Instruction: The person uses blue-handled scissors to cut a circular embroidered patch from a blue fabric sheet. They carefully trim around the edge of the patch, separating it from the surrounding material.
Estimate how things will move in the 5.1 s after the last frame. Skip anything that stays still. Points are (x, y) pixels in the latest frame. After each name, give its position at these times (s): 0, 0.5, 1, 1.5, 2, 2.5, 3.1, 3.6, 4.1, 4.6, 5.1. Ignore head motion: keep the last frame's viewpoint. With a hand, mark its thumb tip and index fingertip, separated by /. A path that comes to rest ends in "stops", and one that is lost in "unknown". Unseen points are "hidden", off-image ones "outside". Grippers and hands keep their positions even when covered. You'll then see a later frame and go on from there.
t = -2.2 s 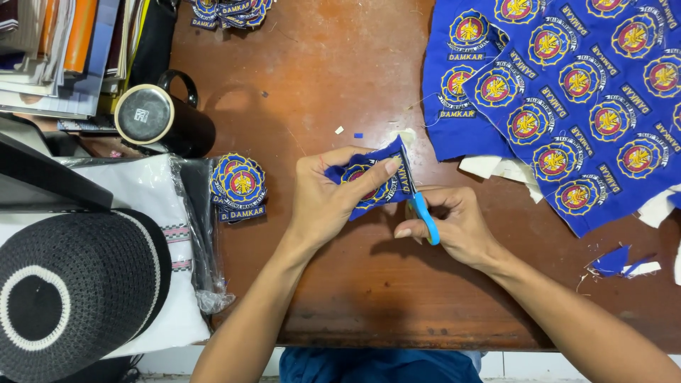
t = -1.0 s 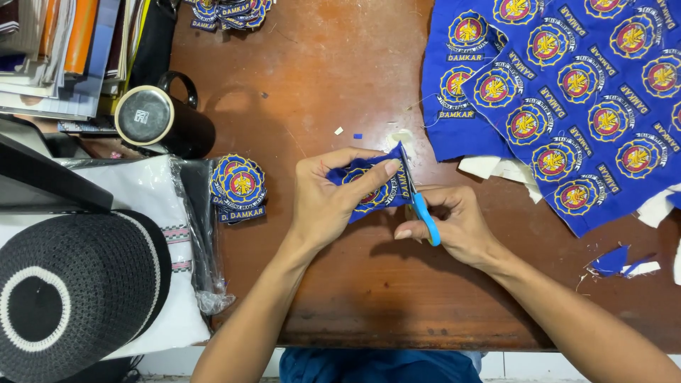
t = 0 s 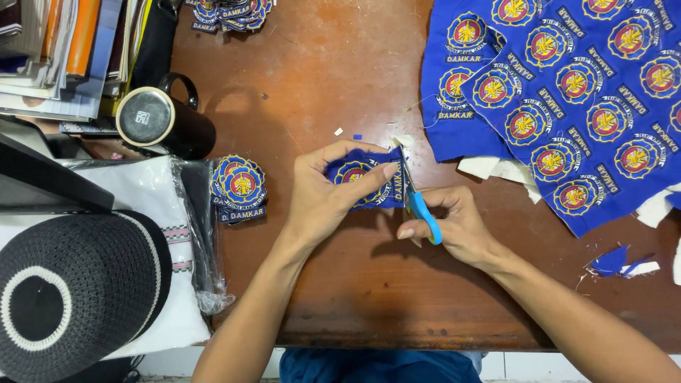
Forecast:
small blue fabric piece with one embroidered patch: (363, 182) (355, 146) (351, 142) (356, 146) (356, 147) (355, 145) (363, 136) stops
left hand: (395, 171)/(387, 150) (387, 158)/(368, 141) (386, 160)/(368, 151) (386, 170)/(370, 153) (390, 166)/(375, 154) (390, 165)/(375, 157) (386, 164)/(372, 146) (386, 159)/(371, 144) stops

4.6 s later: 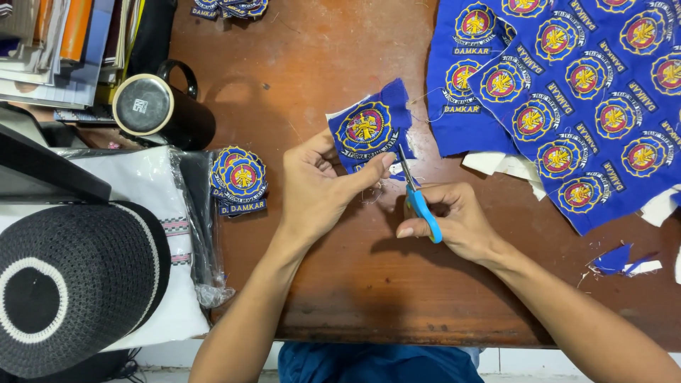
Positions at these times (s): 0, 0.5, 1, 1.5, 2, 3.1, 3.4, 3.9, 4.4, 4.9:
small blue fabric piece with one embroidered patch: (366, 130) (368, 130) (367, 131) (369, 133) (372, 134) (390, 123) (396, 123) (409, 138) (411, 146) (409, 149)
left hand: (389, 155)/(373, 136) (391, 157)/(376, 133) (393, 161)/(377, 140) (394, 162)/(379, 141) (395, 164)/(382, 143) (399, 157)/(387, 138) (390, 155)/(383, 142) (382, 153)/(387, 143) (381, 158)/(387, 159) (371, 152)/(382, 165)
right hand: (396, 230)/(422, 234) (397, 231)/(421, 235) (395, 228)/(419, 234) (395, 229)/(420, 237) (395, 228)/(421, 236) (395, 226)/(418, 233) (398, 229)/(422, 233) (400, 243)/(421, 239) (400, 249)/(418, 242) (398, 250)/(421, 241)

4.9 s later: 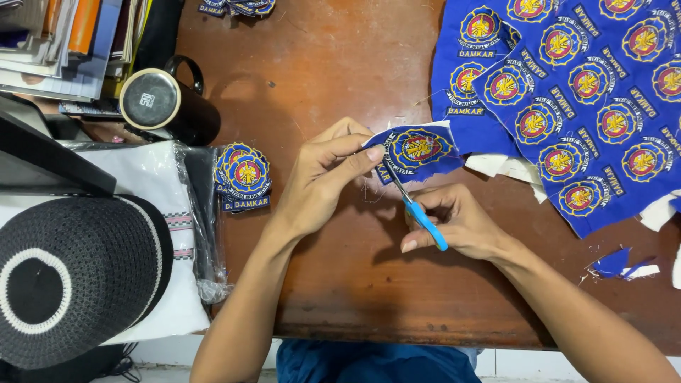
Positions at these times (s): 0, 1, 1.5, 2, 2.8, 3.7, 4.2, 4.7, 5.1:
small blue fabric piece with one embroidered patch: (415, 149) (413, 150) (415, 150) (418, 148) (417, 148) (419, 148) (419, 146) (418, 142) (402, 117)
left hand: (377, 151)/(387, 164) (377, 150)/(386, 161) (377, 149)/(387, 163) (382, 151)/(396, 157) (381, 151)/(395, 151) (385, 152)/(399, 154) (383, 150)/(396, 155) (381, 148)/(394, 152) (366, 131)/(380, 134)

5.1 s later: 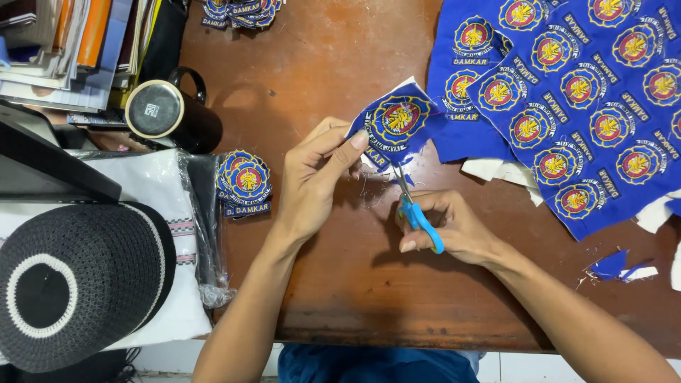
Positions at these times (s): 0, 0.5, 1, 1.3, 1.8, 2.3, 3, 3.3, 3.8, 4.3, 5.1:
blue-handled scissors: (411, 207) (426, 194) (429, 193) (428, 191) (428, 189) (427, 188) (424, 193) (428, 195) (433, 207) (432, 212) (426, 212)
small blue fabric piece with one embroidered patch: (396, 123) (396, 130) (400, 144) (396, 141) (395, 137) (394, 137) (398, 131) (398, 138) (406, 165) (406, 168) (401, 173)
left hand: (361, 137)/(375, 141) (391, 160)/(388, 154) (400, 175)/(393, 175) (401, 171)/(391, 175) (401, 167)/(390, 171) (400, 166)/(389, 168) (389, 153)/(382, 162) (386, 159)/(378, 169) (389, 182)/(384, 186) (388, 179)/(390, 175) (382, 182)/(387, 178)
right hand: (395, 248)/(412, 243) (406, 229)/(412, 226) (406, 226)/(417, 223) (405, 225)/(419, 226) (404, 220)/(420, 225) (401, 219)/(423, 226) (403, 227)/(419, 232) (413, 237)/(419, 227) (429, 259)/(437, 232) (426, 263)/(437, 244) (423, 262)/(436, 242)

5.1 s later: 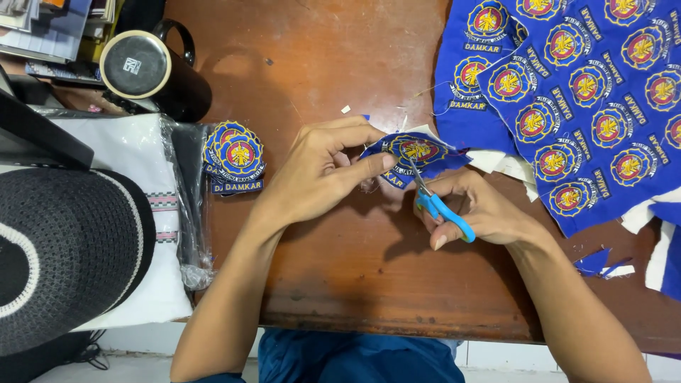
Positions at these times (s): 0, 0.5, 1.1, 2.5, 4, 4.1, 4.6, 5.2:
blue-handled scissors: (430, 198) (426, 200) (422, 203) (419, 208) stops
small blue fabric piece with one embroidered patch: (415, 153) (420, 156) (420, 167) (422, 170) (424, 168) (425, 168) stops
left hand: (395, 162)/(400, 159) (396, 160)/(403, 157) (397, 152)/(406, 144) stops
right hand: (425, 249)/(437, 230) (423, 250)/(430, 229) (419, 249)/(436, 219) (419, 252)/(432, 225) (417, 251)/(432, 230) (418, 252)/(429, 228) (417, 255)/(431, 229) (420, 254)/(420, 220)

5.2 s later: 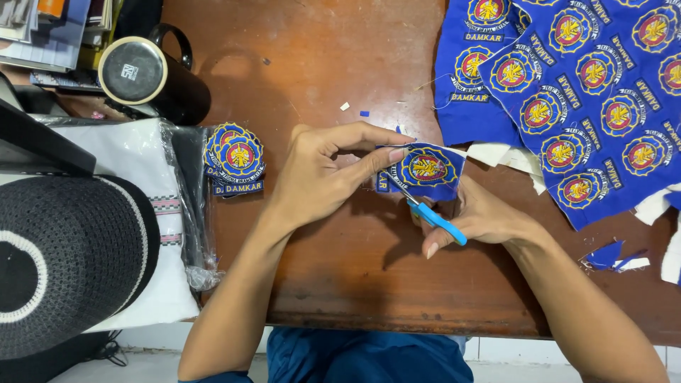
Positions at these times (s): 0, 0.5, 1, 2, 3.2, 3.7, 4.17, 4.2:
small blue fabric piece with one embroidered patch: (425, 169) (423, 171) (421, 167) (421, 167) (422, 163) (423, 158) (411, 125) (408, 121)
left hand: (399, 154)/(406, 142) (400, 155)/(407, 143) (398, 153)/(405, 140) (399, 154)/(406, 142) (399, 153)/(406, 141) (399, 149)/(402, 138) (380, 125)/(383, 110) (377, 122)/(381, 107)
right hand: (421, 252)/(421, 218) (414, 255)/(417, 210) (414, 248)/(440, 219) (411, 246)/(440, 218) (410, 243)/(445, 220) (411, 243)/(440, 228) (413, 245)/(424, 231) (411, 245)/(423, 231)

